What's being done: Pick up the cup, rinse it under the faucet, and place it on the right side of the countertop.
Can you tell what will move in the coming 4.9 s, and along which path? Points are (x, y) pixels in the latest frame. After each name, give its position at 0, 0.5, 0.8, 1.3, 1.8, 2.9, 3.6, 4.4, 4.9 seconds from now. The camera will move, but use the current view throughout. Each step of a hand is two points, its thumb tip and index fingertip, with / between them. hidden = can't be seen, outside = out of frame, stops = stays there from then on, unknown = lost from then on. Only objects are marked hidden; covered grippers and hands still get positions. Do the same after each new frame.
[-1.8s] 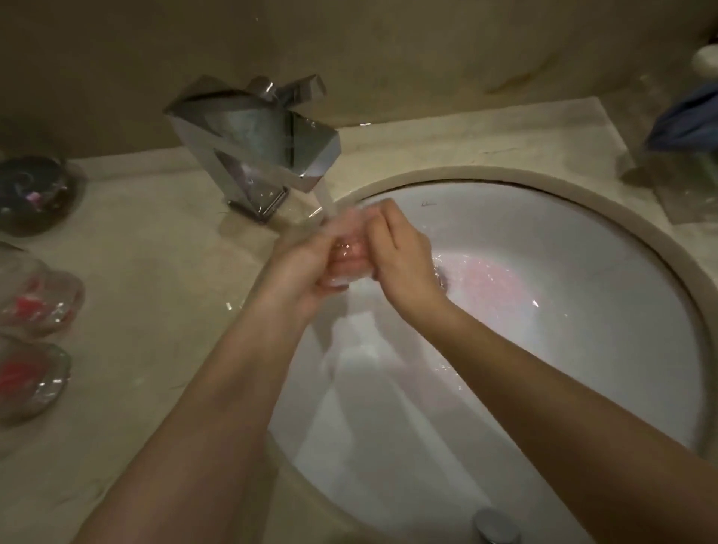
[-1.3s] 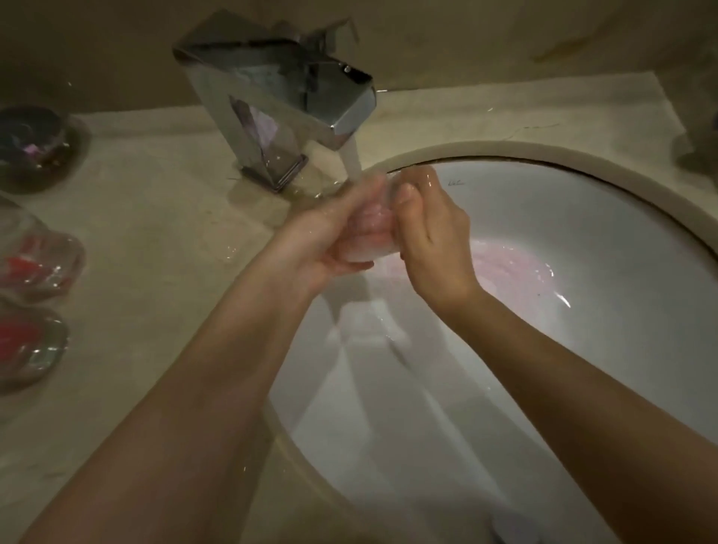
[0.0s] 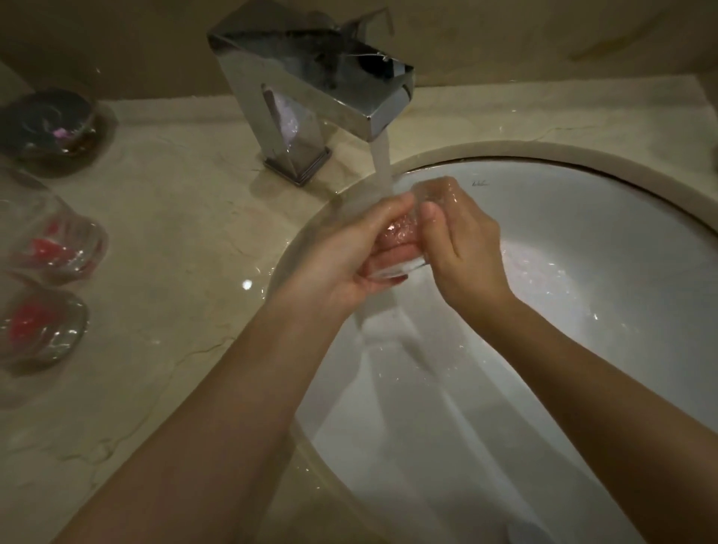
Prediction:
clear glass cup: (395, 233) (409, 217) (396, 226) (405, 223) (401, 241) (402, 229) (391, 237) stops
left hand: (419, 198)/(418, 209) (431, 175)/(423, 211) (419, 182)/(421, 196) (423, 181)/(420, 200) (417, 197)/(414, 213) (382, 168)/(380, 179) (391, 183)/(382, 187) (391, 179)/(388, 189) (386, 184)/(392, 189)
right hand: (419, 200)/(405, 208) (443, 181)/(426, 192) (430, 181)/(413, 195) (436, 183)/(421, 196) (407, 207)/(414, 214) (418, 171)/(366, 197) (391, 163)/(364, 203) (392, 173)/(357, 196) (429, 180)/(364, 204)

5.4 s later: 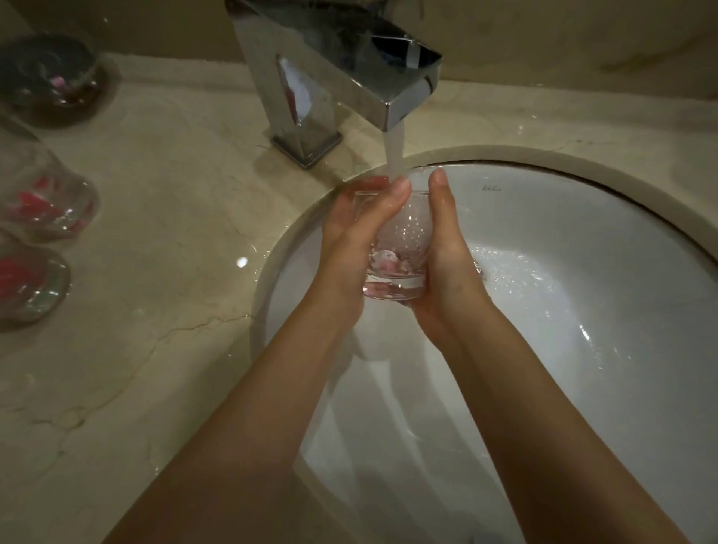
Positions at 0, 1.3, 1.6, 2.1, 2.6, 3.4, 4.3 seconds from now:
clear glass cup: (395, 242) (402, 212) (417, 218) (464, 329) (561, 505) hidden hidden
left hand: (413, 191)/(398, 193) (452, 237)/(386, 180) (450, 229)/(395, 187) (457, 204)/(457, 285) (529, 298)/(483, 337) outside outside
right hand: (424, 174)/(369, 213) outside (443, 38)/(426, 47) (438, 215)/(421, 267) (491, 311)/(478, 329) outside outside

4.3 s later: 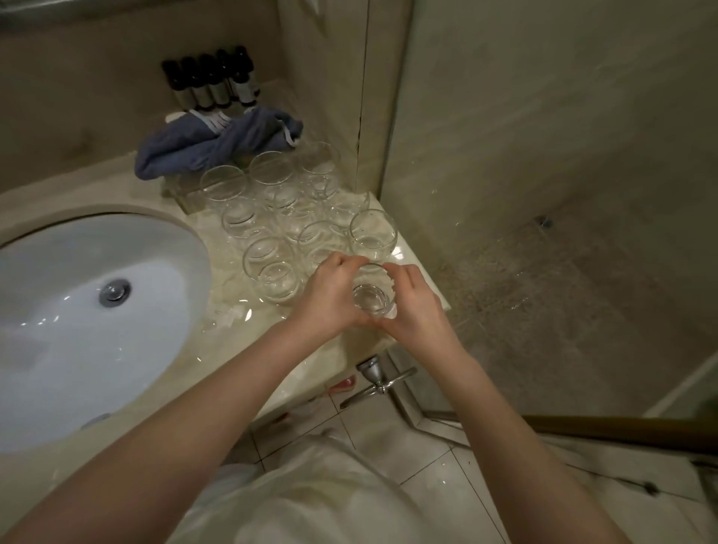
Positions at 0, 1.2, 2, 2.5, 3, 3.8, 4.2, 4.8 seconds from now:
clear glass cup: (372, 292) (197, 353) hidden hidden hidden hidden hidden hidden
left hand: (380, 323)/(368, 256) outside outside outside outside outside outside outside
right hand: (364, 320)/(381, 264) outside outside outside outside outside outside outside

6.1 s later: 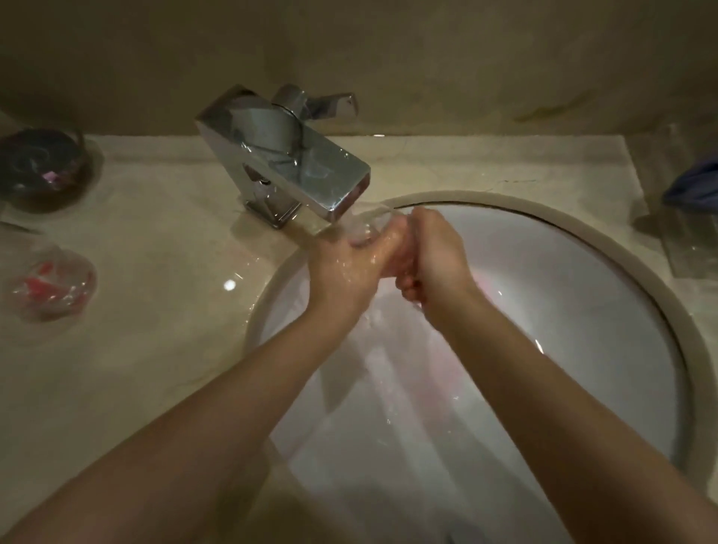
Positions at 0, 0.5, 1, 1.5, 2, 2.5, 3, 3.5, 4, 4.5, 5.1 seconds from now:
clear glass cup: (381, 240) (359, 257) (361, 262) (364, 257) (365, 255) (367, 270) (357, 281) (357, 273) (351, 280) (363, 275) (363, 274)
left hand: (407, 213)/(403, 234) (373, 239)/(375, 268) (366, 222)/(384, 257) (375, 217)/(385, 228) (387, 247)/(381, 270) (379, 224)/(370, 252) (365, 212)/(335, 260) (354, 218)/(346, 227) (367, 234)/(351, 238) (373, 228)/(364, 221) (370, 234)/(361, 224)
right hand: (413, 214)/(397, 232) (387, 232)/(370, 255) (393, 219)/(378, 243) (383, 228)/(373, 231) (389, 233)/(373, 250) (378, 244)/(363, 262) (373, 238)/(349, 261) (379, 222)/(346, 245) (378, 214)/(372, 246) (390, 222)/(340, 247) (395, 227)/(337, 250)

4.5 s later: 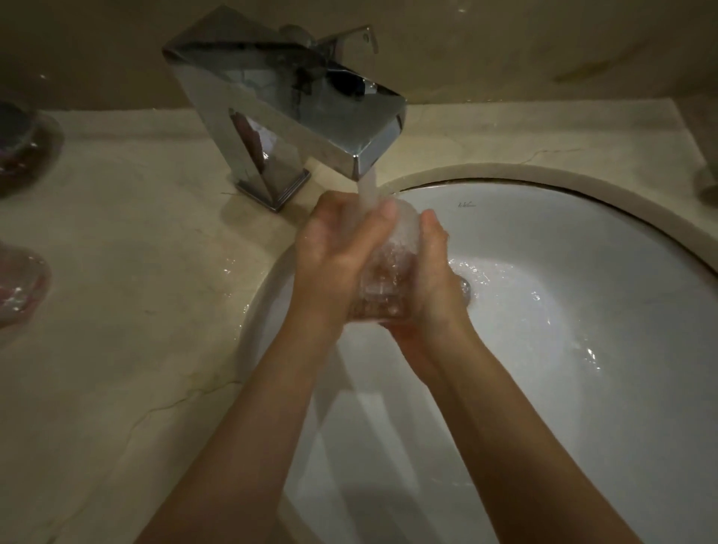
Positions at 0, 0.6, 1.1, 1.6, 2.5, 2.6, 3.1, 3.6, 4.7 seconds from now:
clear glass cup: (384, 265) (383, 264) (375, 267) (372, 279) (386, 291) (382, 290) (373, 286) (352, 284) outside
chrome faucet lever: (348, 40) (348, 40) (348, 40) (348, 40) (348, 40) (348, 40) (325, 42) (337, 54) (334, 56)
left hand: (397, 202)/(382, 198) (395, 209)/(378, 203) (391, 214)/(374, 210) (378, 222)/(372, 219) (423, 267)/(369, 230) (426, 274)/(368, 229) (428, 278)/(355, 213) (409, 279)/(340, 214) outside/(630, 446)
right hand: (416, 198)/(354, 233) (422, 204)/(349, 236) (401, 185)/(350, 237) (387, 213)/(356, 250) (423, 244)/(390, 261) (421, 247)/(401, 252) (325, 3)/outside (313, 52)/(343, 9) outside/(662, 439)

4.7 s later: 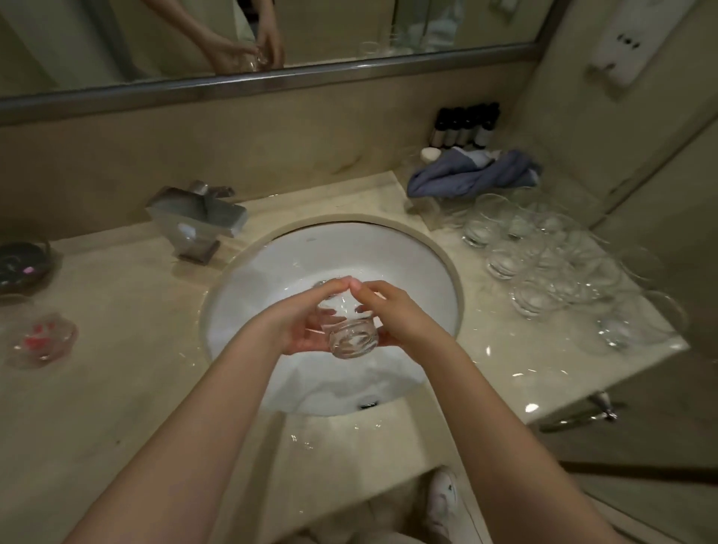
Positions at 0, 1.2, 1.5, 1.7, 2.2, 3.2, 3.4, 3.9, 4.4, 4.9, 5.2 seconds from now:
clear glass cup: (350, 323) (626, 333) (617, 332) (613, 330) (602, 339) hidden hidden hidden hidden hidden hidden
clear glass cup: (31, 331) (31, 331) (31, 331) (31, 331) (31, 331) (31, 331) (36, 326) (63, 330) (191, 317) (262, 301) (266, 296)
left hand: (358, 281)/(349, 301) (616, 360)/(584, 302) (605, 358)/(574, 304) (600, 359)/(570, 306) (523, 341)/(499, 291) (9, 367)/outside (4, 355)/outside (32, 343)/(20, 348) (153, 295)/(139, 297) (235, 282)/(222, 291) (237, 272)/(228, 283)
right hand: (349, 280)/(350, 292) (610, 358)/(602, 304) (600, 354)/(593, 301) (596, 354)/(591, 300) (552, 330)/(536, 275) (47, 346)/(14, 306) (34, 330)/(1, 298) (43, 333)/(35, 308) (163, 291)/(152, 275) (265, 200)/(260, 202) (219, 192)/(215, 192)

